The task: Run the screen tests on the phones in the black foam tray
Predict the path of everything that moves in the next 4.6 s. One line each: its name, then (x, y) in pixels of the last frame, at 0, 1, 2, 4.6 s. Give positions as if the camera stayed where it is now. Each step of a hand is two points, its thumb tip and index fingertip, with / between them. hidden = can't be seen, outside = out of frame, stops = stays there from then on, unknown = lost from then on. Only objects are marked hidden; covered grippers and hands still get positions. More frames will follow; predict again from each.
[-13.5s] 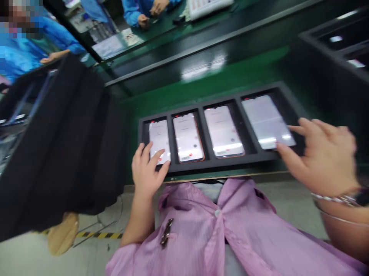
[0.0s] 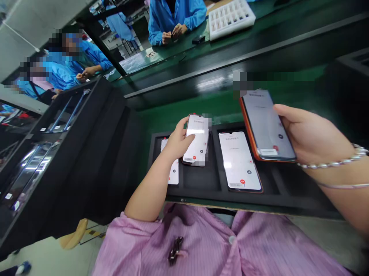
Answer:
orange-edged smartphone: (196, 140) (200, 141) hidden (188, 119)
orange-edged smartphone: (268, 126) (269, 113) (271, 112) (275, 98)
left hand: (194, 136)/(188, 118) (202, 137)/(186, 117) unknown
right hand: (268, 109)/(249, 114) (292, 109)/(260, 99) (296, 104)/(269, 91) (321, 72)/(259, 85)

